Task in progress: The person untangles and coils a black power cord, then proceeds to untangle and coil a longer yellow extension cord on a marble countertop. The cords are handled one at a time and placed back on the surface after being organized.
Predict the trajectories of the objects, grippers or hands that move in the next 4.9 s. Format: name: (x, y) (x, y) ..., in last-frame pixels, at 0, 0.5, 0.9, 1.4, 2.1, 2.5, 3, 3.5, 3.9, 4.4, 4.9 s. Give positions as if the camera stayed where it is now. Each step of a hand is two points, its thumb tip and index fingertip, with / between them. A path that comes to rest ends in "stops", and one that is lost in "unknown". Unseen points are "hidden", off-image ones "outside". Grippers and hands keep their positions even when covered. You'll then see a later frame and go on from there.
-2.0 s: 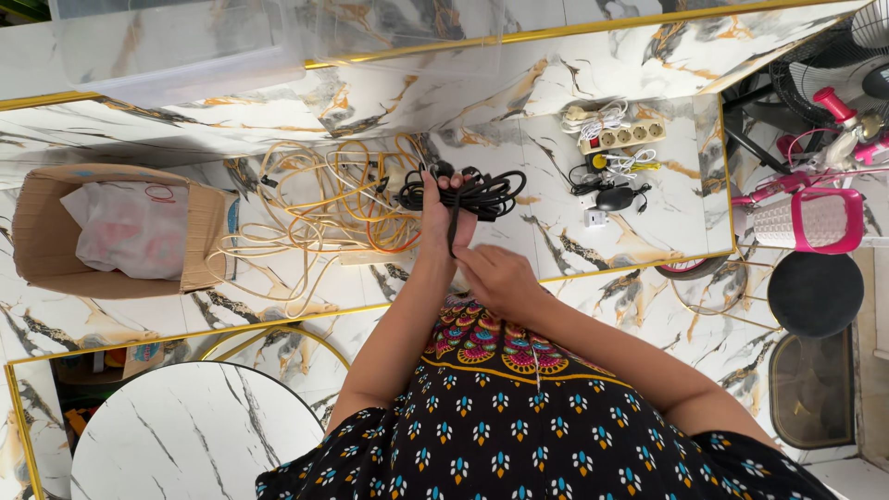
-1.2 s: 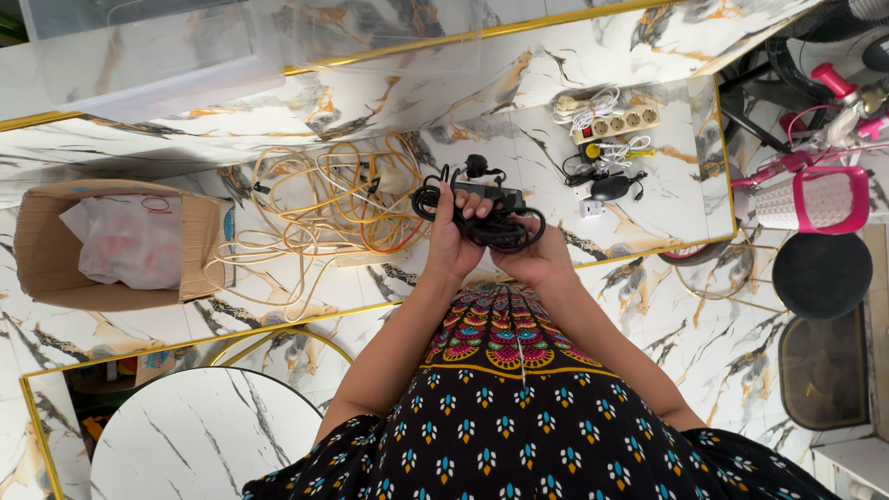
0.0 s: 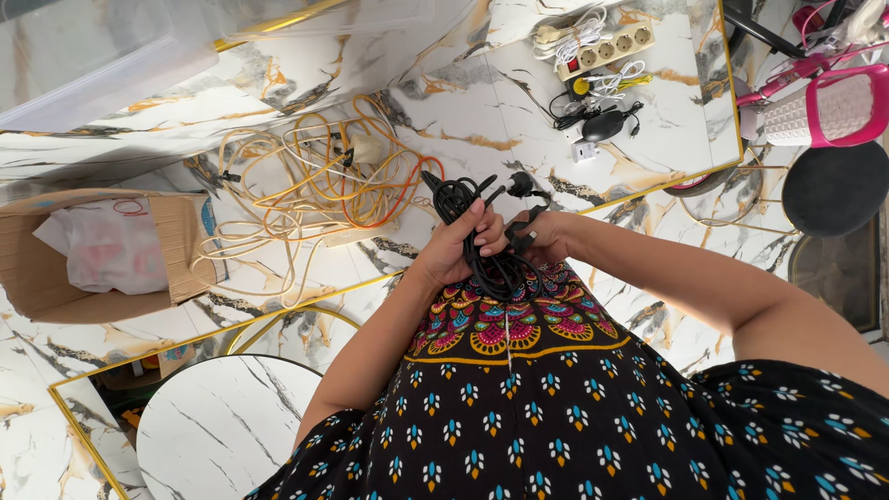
black power cord with adapter: (481, 233) (473, 216) (477, 215) (473, 214) (473, 214) (478, 214) (477, 212) (481, 212) (474, 204) (468, 203) (472, 193)
left hand: (477, 199)/(475, 229) (466, 192)/(470, 218) (473, 187)/(480, 203) (465, 187)/(462, 202) (475, 196)/(477, 216) (487, 202)/(486, 217) (479, 196)/(479, 207) (495, 199)/(500, 199) (490, 207)/(490, 204) (490, 202)/(475, 198) (483, 166)/(460, 184)
right hand: (499, 243)/(507, 242) (510, 157)/(509, 163) (522, 107)/(517, 116) (520, 144)/(510, 136) (508, 200)/(518, 199) (499, 212)/(499, 211) (500, 213)/(499, 190) (501, 196)/(498, 193) (495, 204)/(488, 208) (490, 206)/(477, 214) (481, 178)/(470, 193)

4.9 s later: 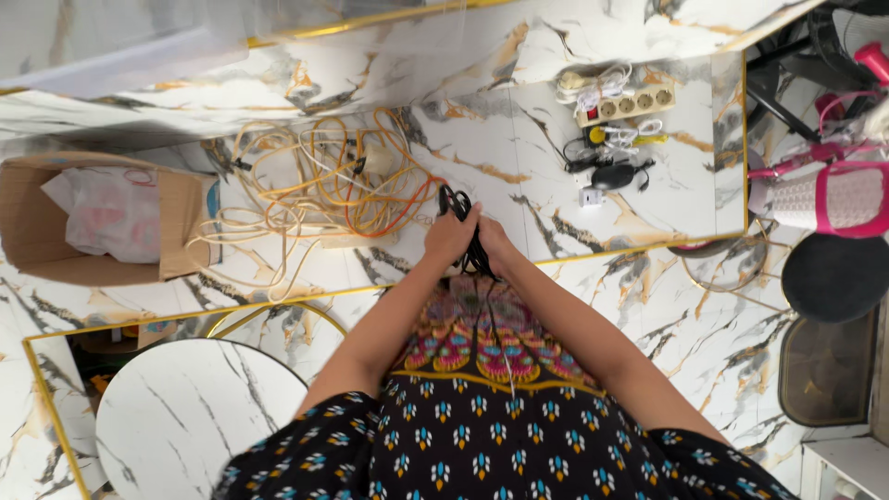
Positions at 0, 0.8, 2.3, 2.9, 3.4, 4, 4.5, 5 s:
black power cord with adapter: (465, 226) (473, 196) (479, 196) (471, 185) (470, 170) (455, 190) (471, 218) (464, 218)
left hand: (480, 205)/(456, 216) (473, 192)/(461, 203) (501, 156)/(494, 143) (459, 184)/(467, 193) (452, 171)/(455, 178) (439, 179)/(437, 183) (457, 211)/(453, 217) (459, 218)/(446, 221)
right hand: (476, 214)/(464, 227) (483, 188)/(479, 193) (473, 186)/(472, 180) (475, 187)/(470, 187) (477, 183)/(479, 184) (452, 210)/(461, 217) (488, 251)/(495, 252) (473, 241)/(476, 235)

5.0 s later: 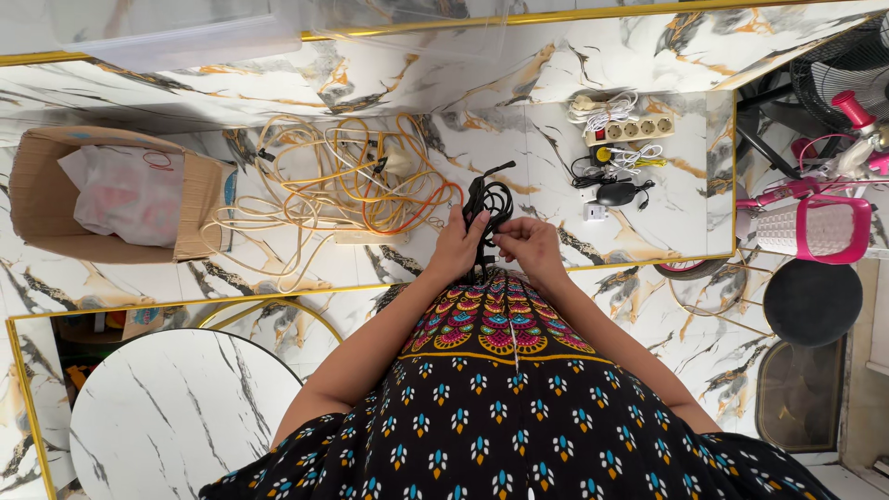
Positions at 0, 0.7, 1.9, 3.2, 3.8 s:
black power cord with adapter: (488, 215) (496, 227) (502, 229) (497, 227) (497, 223)
left hand: (484, 214)/(468, 218) (492, 226)/(472, 229) (508, 274)/(471, 201) (492, 260)/(479, 227) (482, 226)/(488, 227)
right hand: (496, 237)/(499, 232) (507, 243)/(505, 241) (496, 257)/(489, 248) (500, 237)/(498, 233) (497, 245)/(489, 236)

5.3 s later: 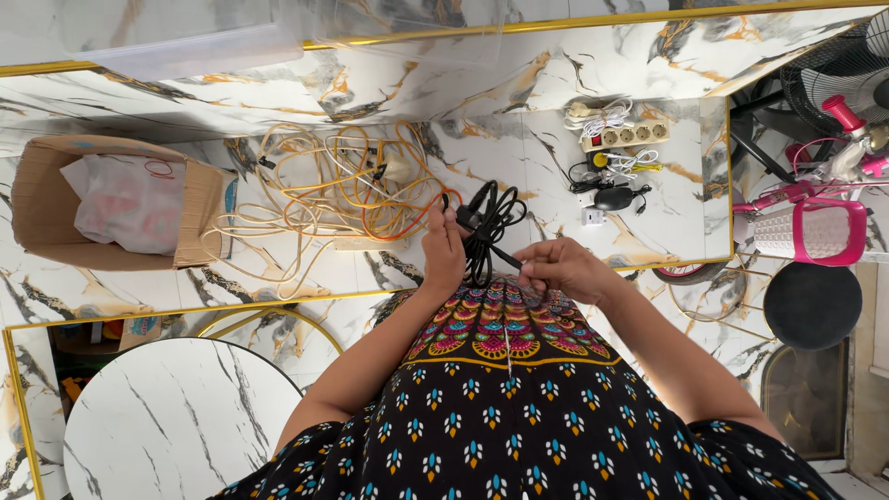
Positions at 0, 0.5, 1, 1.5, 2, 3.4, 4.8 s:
black power cord with adapter: (485, 226) (492, 231) (503, 241) (512, 253) (513, 244) (522, 269) (510, 188)
left hand: (450, 210)/(452, 211) (468, 218)/(468, 208) (498, 239)/(502, 203) (509, 257)/(508, 247) (508, 245)/(502, 241) (506, 256)/(502, 255) (484, 180)/(493, 173)
right hand: (527, 269)/(515, 262) (502, 225)/(496, 221) (496, 239)/(497, 231) (530, 238)/(519, 239) (519, 246)/(520, 240) (535, 280)/(548, 284) (510, 203)/(496, 180)

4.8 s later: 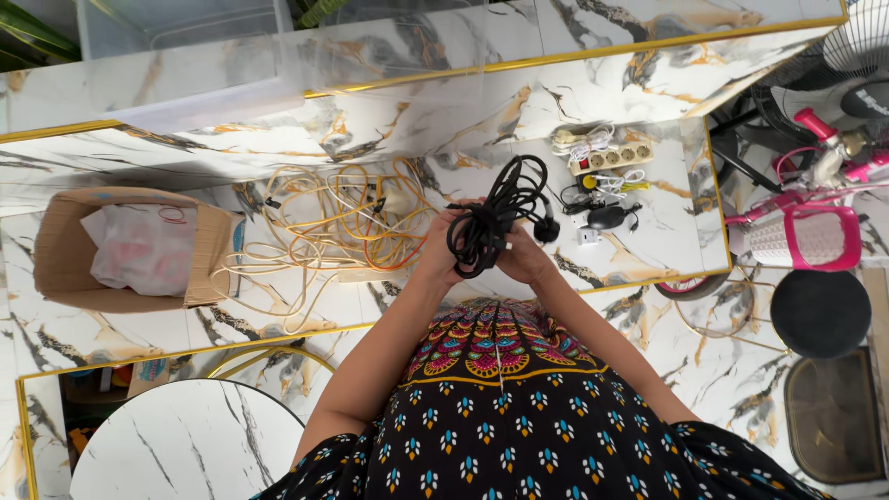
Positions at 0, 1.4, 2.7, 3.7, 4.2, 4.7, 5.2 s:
black power cord with adapter: (497, 218) (528, 223) (627, 256) (641, 267) (624, 251) stops
left hand: (471, 212)/(478, 206) (538, 252)/(522, 225) (600, 281)/(607, 262) (613, 265)/(616, 235) (540, 295)/(533, 256) (400, 355)/(376, 341) (371, 348)/(353, 334)
right hand: (499, 232)/(485, 212) (507, 277)/(527, 229) (583, 282)/(588, 281) (638, 306)/(632, 305) (520, 273)/(501, 262) (432, 321)/(428, 327) (411, 291)/(411, 289)

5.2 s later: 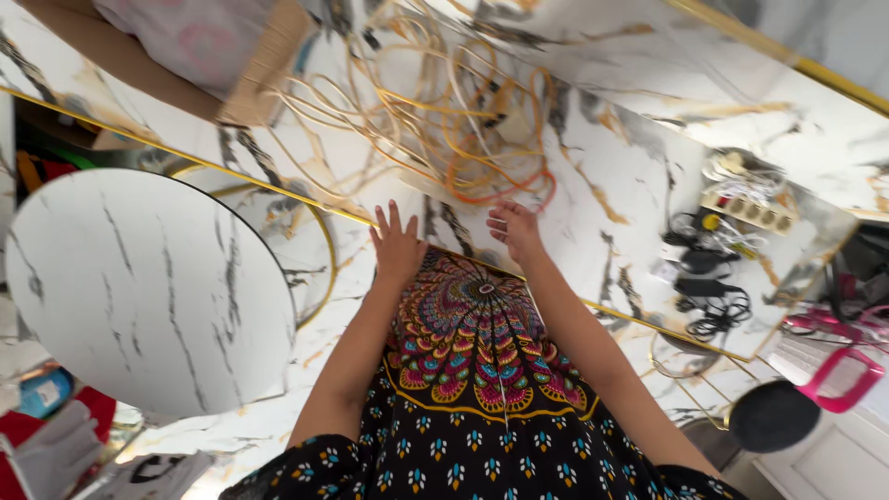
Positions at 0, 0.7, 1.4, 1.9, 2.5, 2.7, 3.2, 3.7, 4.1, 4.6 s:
yellow extension cord with beige socket box: (472, 111) (543, 125) outside outside (313, 8) (345, 29) (437, 91) (472, 84) (460, 79) (379, 55)
left hand: (426, 244)/(414, 217) (399, 226)/(398, 210) outside/(346, 100) outside/(179, 56) (212, 45)/(252, 121) (248, 87)/(285, 151) (373, 120)/(409, 157) (380, 107)/(418, 123) (382, 285)/(419, 224) (304, 235)/(362, 126)
right hand: (499, 208)/(498, 203) (552, 144)/(540, 138) (456, 192)/(443, 215) (452, 243)/(437, 233) (477, 190)/(497, 191) (493, 167)/(535, 174) (362, 235)/(402, 218) (327, 203)/(391, 196) (324, 188)/(391, 168) (409, 163)/(408, 140)

